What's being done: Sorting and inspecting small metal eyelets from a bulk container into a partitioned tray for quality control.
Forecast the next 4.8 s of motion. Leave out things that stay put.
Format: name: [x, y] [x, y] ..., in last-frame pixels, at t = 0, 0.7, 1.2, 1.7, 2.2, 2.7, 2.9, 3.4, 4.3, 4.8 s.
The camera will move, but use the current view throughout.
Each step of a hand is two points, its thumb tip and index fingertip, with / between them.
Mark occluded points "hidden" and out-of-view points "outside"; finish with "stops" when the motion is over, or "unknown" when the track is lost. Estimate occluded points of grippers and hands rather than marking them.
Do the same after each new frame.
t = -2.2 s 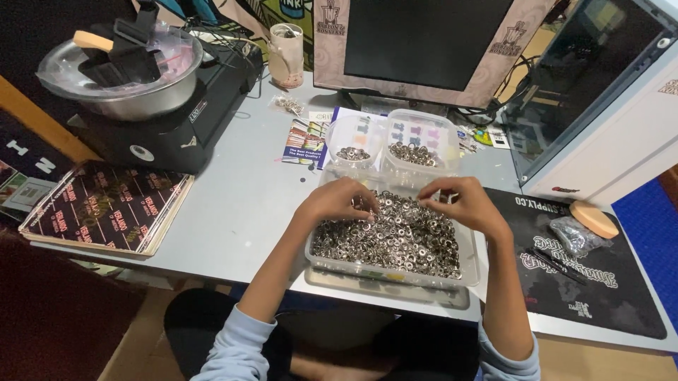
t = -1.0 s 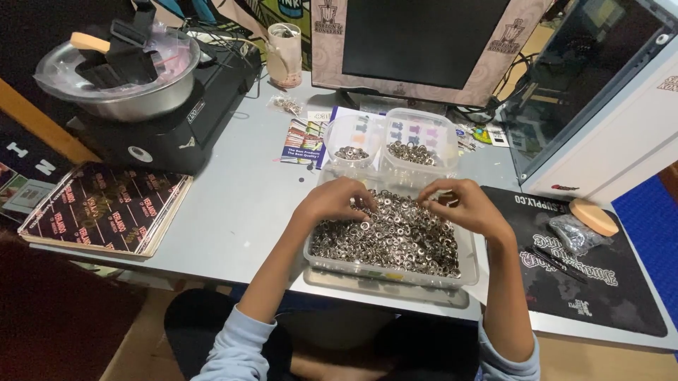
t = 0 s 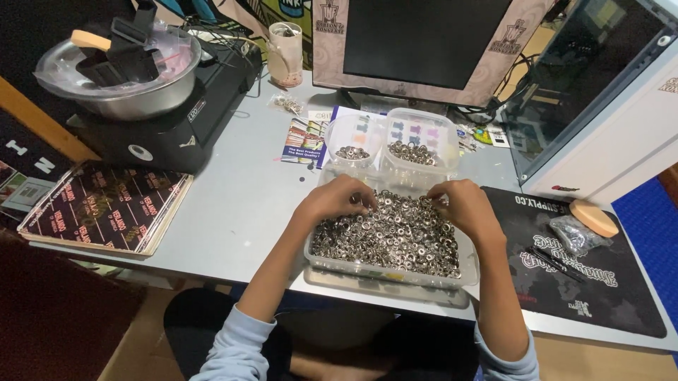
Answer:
left hand: [367, 216]/[376, 210] [369, 214]/[376, 204] [373, 221]/[380, 211] [371, 222]/[379, 213] [370, 223]/[377, 215] [370, 224]/[376, 215] [369, 224]/[376, 215] [363, 221]/[376, 213] [366, 203]/[377, 193] [367, 206]/[376, 199]
right hand: [438, 205]/[428, 200] [423, 208]/[421, 204] [415, 204]/[407, 201] [430, 188]/[425, 178] [445, 226]/[440, 222] [440, 219]/[432, 214] [424, 213]/[417, 207] [428, 174]/[429, 156] [403, 250]/[389, 248] [400, 209]/[394, 207]

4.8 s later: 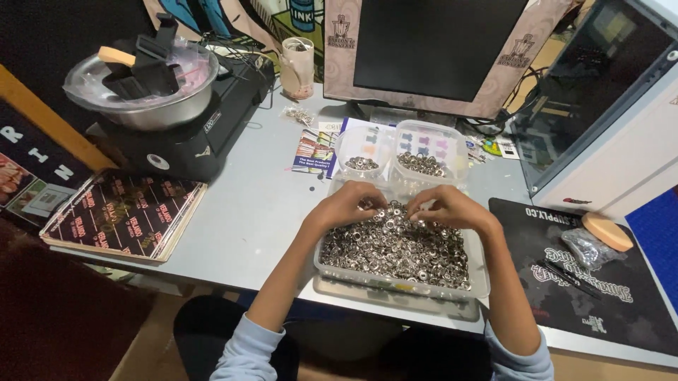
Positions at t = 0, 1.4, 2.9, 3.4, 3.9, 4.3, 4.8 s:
small silver metal eyelet: hidden hidden hidden hidden hidden [416, 235] [426, 187]
left hand: [376, 216]/[384, 209] [381, 220]/[385, 212] [381, 219]/[384, 210] [380, 218]/[384, 211] [381, 219]/[384, 211] [380, 219]/[383, 211] [371, 232]/[378, 224]
right hand: [408, 219]/[402, 217] [400, 230]/[384, 218] [417, 215]/[411, 209] [416, 224]/[412, 221] [415, 233]/[409, 228] [412, 236]/[416, 235] [427, 191]/[427, 183]

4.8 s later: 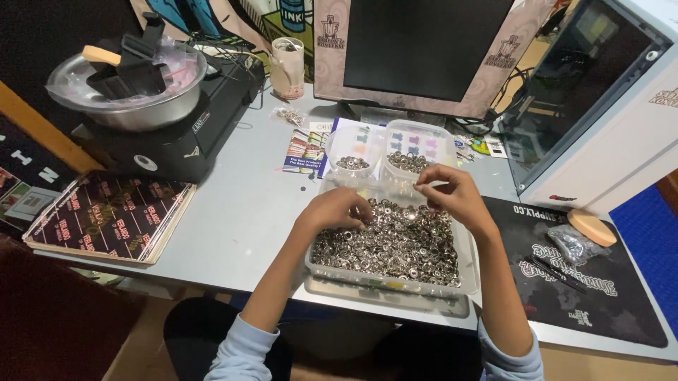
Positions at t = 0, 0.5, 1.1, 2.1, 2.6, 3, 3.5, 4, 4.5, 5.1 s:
small silver metal eyelet: hidden hidden hidden [384, 212] [368, 172] hidden hidden hidden hidden hidden
small silver metal eyelet: hidden hidden hidden hidden hidden hidden [400, 224] [398, 220] [399, 217] [376, 182]
left hand: [363, 231]/[369, 223] [365, 223]/[373, 216] [368, 216]/[372, 211] [381, 217]/[381, 210] [364, 178]/[367, 170] [356, 173]/[365, 161] [348, 174]/[365, 166] [354, 172]/[364, 158] [368, 182]/[375, 170] [373, 189]/[374, 181]
right hand: [418, 190]/[417, 182] [412, 191]/[410, 179] [402, 228]/[397, 224] [395, 222]/[388, 216] [400, 234]/[394, 228] [403, 239]/[400, 233] [397, 225]/[394, 222] [397, 223]/[396, 217] [398, 219]/[394, 212] [402, 208]/[391, 195]

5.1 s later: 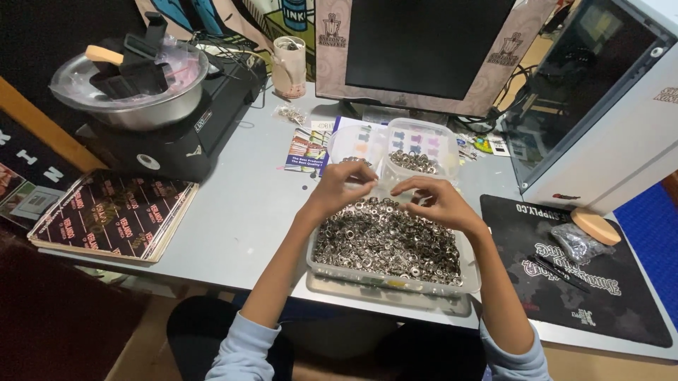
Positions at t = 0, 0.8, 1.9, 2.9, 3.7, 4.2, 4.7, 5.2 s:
small silver metal eyelet: hidden hidden [397, 216] [387, 212] [392, 214] [391, 214] [364, 168] hidden
left hand: [374, 188]/[376, 180] [352, 164]/[362, 146] [373, 194]/[381, 187] [381, 219]/[387, 208] [387, 220]/[390, 211] [385, 220]/[388, 212] [361, 175]/[361, 169] [355, 169]/[361, 154]
right hand: [403, 207]/[393, 193] [418, 220]/[409, 216] [399, 217]/[394, 215] [395, 224]/[387, 215] [397, 219]/[392, 212] [396, 220]/[389, 218] [430, 220]/[426, 217] [431, 229]/[427, 227]

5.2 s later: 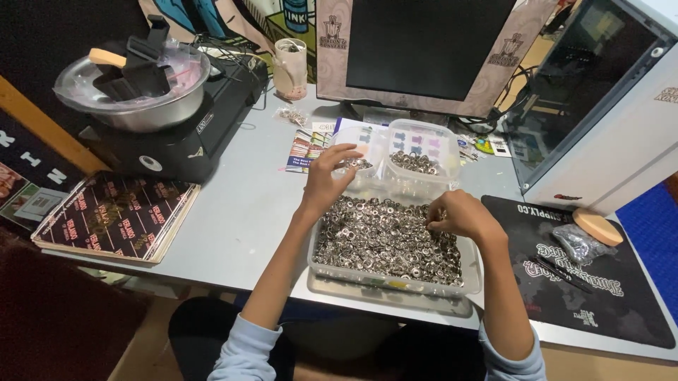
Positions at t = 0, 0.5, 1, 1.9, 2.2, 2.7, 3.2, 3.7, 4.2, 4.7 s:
small silver metal eyelet: hidden hidden [425, 223] [401, 189] hidden hidden hidden hidden hidden hidden
left hand: [356, 170]/[361, 155] [374, 193]/[380, 186] [374, 194]/[380, 186] [380, 217]/[383, 207] [380, 216]/[383, 207] [378, 216]/[382, 208] [378, 218]/[381, 209] [379, 223]/[384, 215] [369, 229]/[376, 223] [367, 231]/[375, 223]
right hand: [431, 229]/[428, 227] [427, 226]/[422, 222] [428, 225]/[424, 222] [407, 197]/[402, 187] [425, 176]/[431, 148] [406, 227]/[396, 220] [400, 225]/[392, 216] [403, 211]/[398, 206] [426, 180]/[427, 158] [403, 210]/[395, 201]

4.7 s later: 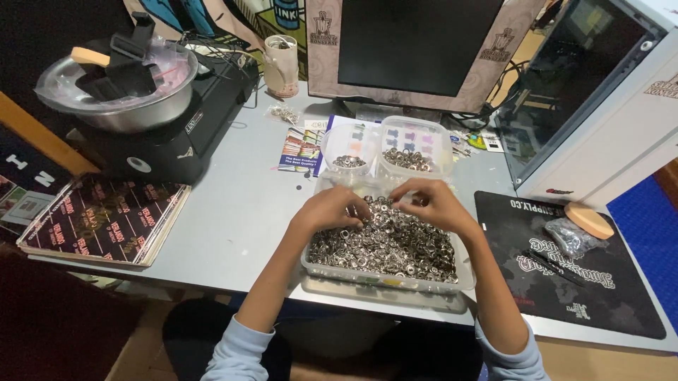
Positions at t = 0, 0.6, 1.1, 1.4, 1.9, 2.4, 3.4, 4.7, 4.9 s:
small silver metal eyelet: hidden [396, 222] [400, 189] [417, 175] hidden hidden hidden hidden hidden
small silver metal eyelet: hidden hidden hidden hidden [370, 180] [371, 180] [374, 197] [363, 169] [362, 167]
left hand: [361, 228]/[368, 220] [361, 229]/[369, 222] [364, 228]/[370, 220] [364, 225]/[370, 217] [367, 185]/[373, 178] [367, 184]/[373, 178] [371, 199]/[377, 194] [362, 176]/[365, 169] [359, 173]/[361, 167]
right hand: [395, 207]/[388, 198] [398, 226]/[392, 219] [403, 195]/[397, 186] [422, 176]/[421, 169] [386, 227]/[373, 223] [364, 239]/[354, 233] [381, 205]/[377, 198] [402, 183]/[399, 166] [348, 239]/[345, 221]

